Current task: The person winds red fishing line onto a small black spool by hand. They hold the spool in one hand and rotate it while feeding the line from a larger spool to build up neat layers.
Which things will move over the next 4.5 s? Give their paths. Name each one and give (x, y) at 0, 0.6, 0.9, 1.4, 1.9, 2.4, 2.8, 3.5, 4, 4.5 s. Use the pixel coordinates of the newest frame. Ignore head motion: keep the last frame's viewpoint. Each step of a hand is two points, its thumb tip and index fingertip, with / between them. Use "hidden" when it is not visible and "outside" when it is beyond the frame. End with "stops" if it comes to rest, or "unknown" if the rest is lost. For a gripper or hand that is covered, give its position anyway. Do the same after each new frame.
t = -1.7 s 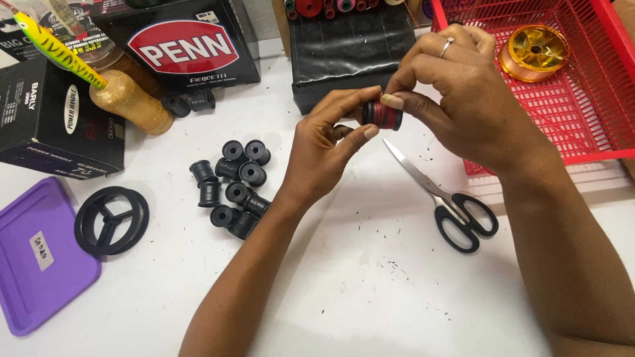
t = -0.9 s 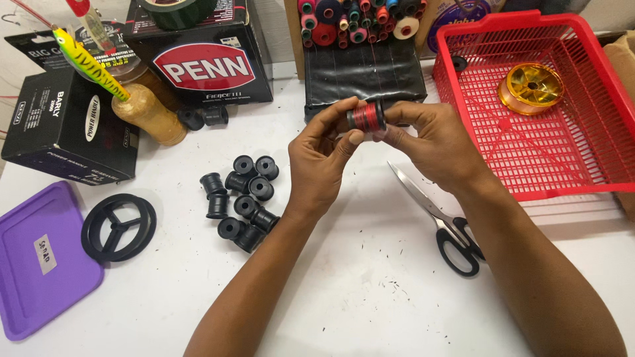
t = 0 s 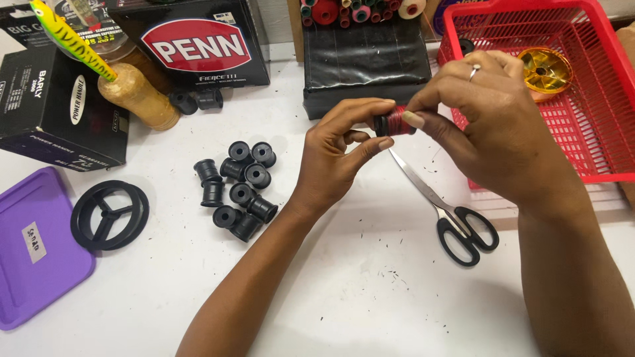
small black spool with red line: (394, 122) (402, 130) (404, 133) (373, 99) (381, 104) (402, 133) (408, 146) (372, 99) (395, 124) (416, 147)
left hand: (392, 140)/(390, 107) (391, 145)/(396, 110) (392, 148)/(396, 114) (369, 122)/(354, 87) (377, 123)/(367, 92) (394, 147)/(396, 117) (396, 163)/(400, 131) (369, 122)/(354, 89) (388, 143)/(385, 114) (405, 166)/(407, 136)
right hand: (405, 115)/(415, 117) (403, 105)/(408, 106) (404, 110)/(406, 109) (371, 117)/(367, 114) (388, 143)/(393, 137) (406, 116)/(415, 115) (408, 124)/(416, 126) (376, 152)/(379, 146) (411, 120)/(426, 122) (406, 100)/(416, 103)

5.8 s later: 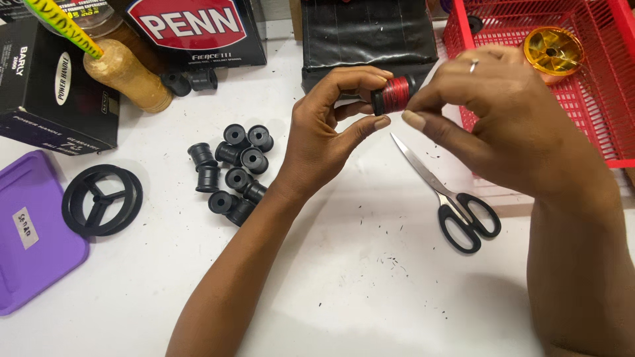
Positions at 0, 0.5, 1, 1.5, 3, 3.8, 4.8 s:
small black spool with red line: (395, 95) (417, 128) (389, 91) (391, 94) (383, 86) (403, 110) (371, 81)
left hand: (391, 118)/(381, 84) (406, 149)/(406, 114) (379, 115)/(369, 78) (386, 114)/(378, 83) (378, 109)/(367, 73) (394, 121)/(392, 90) (361, 90)/(357, 69)
right hand: (405, 121)/(415, 120) (414, 94)/(423, 97) (380, 111)/(379, 112) (403, 129)/(411, 124) (392, 128)/(393, 125) (414, 80)/(423, 88) (372, 120)/(374, 126)

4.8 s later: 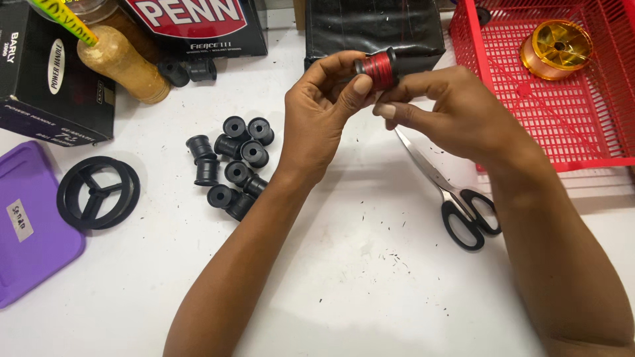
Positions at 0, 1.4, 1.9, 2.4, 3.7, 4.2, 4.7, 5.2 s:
small black spool with red line: (378, 71) (420, 112) (393, 78) (391, 74) (381, 67) (405, 93) (424, 122) (383, 69)
left hand: (368, 81)/(363, 58) (405, 132)/(409, 86) (383, 101)/(373, 61) (382, 95)/(371, 54) (375, 91)/(358, 53) (397, 114)/(394, 73) (406, 142)/(411, 96) (376, 93)/(359, 55)
right hand: (378, 112)/(379, 118) (411, 82)/(410, 86) (383, 98)/(381, 97) (397, 122)/(398, 119) (378, 104)/(373, 106) (414, 109)/(425, 108) (416, 89)/(426, 93) (383, 111)/(372, 100)

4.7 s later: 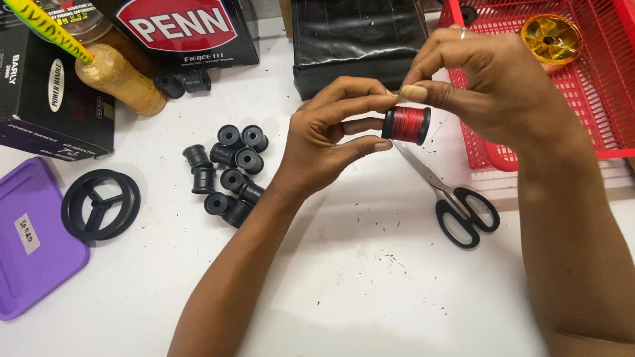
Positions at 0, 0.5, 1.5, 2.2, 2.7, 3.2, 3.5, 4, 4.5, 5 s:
small black spool with red line: (407, 124) (365, 74) (398, 118) (384, 114) (370, 127) (369, 126) (361, 127) (364, 129) (371, 135) (361, 116)
left hand: (391, 144)/(392, 99) (360, 97)/(341, 62) (386, 139)/(385, 98) (376, 136)/(367, 89) (362, 140)/(353, 112) (369, 149)/(354, 106) (360, 138)/(350, 110) (356, 142)/(353, 117) (361, 149)/(357, 119) (356, 131)/(344, 100)
right hand: (400, 92)/(409, 95) (368, 114)/(358, 104) (392, 101)/(400, 98) (378, 84)/(384, 97) (369, 100)/(372, 104) (365, 105)/(369, 109) (358, 109)/(366, 112) (367, 109)/(376, 117) (359, 107)/(371, 114) (354, 119)/(350, 119)

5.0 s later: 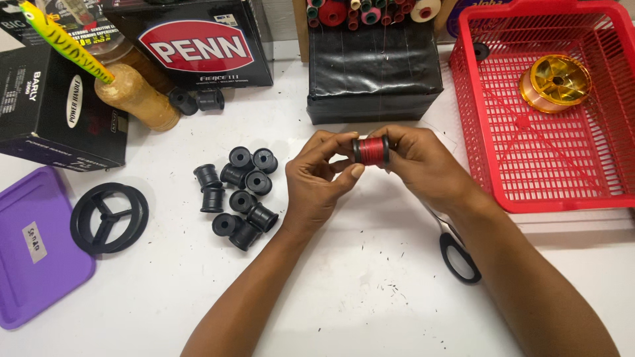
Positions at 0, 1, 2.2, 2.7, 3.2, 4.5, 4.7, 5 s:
small black spool with red line: (371, 151) (395, 174) (377, 144) (394, 164) (386, 157) (409, 176) (412, 179) (405, 169)
left hand: (365, 165)/(355, 134) (383, 186)/(382, 153) (371, 162)/(362, 132) (383, 176)/(382, 146) (374, 172)/(370, 138) (394, 191)/(394, 155) (393, 192)/(397, 159) (388, 187)/(389, 151)
right hand: (363, 152)/(359, 151) (391, 144)/(395, 144) (383, 188)/(374, 184) (392, 143)/(399, 143) (383, 150)/(375, 146) (405, 155)/(406, 151) (405, 152)/(411, 151) (399, 157)/(392, 157)

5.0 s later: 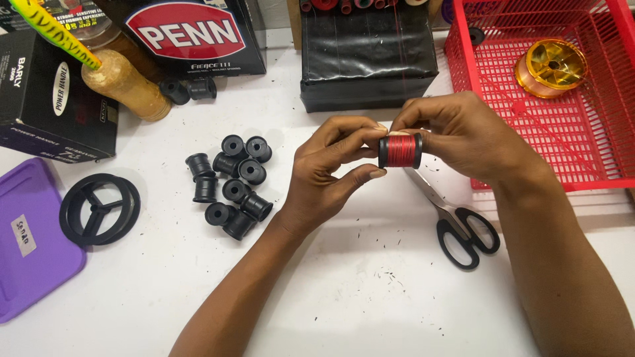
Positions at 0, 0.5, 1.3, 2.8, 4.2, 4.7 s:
small black spool with red line: (400, 151) (377, 121) (409, 156) (398, 146) (387, 130) (408, 160)
left hand: (383, 169)/(384, 132) (367, 141)/(358, 105) (390, 170)/(394, 135) (383, 159)/(383, 127) (377, 149)/(370, 114) (392, 174)/(394, 138)
right hand: (394, 141)/(387, 142) (384, 178)/(377, 170) (406, 122)/(408, 125) (392, 119)/(400, 123) (386, 166)/(390, 158) (401, 143)/(401, 137)

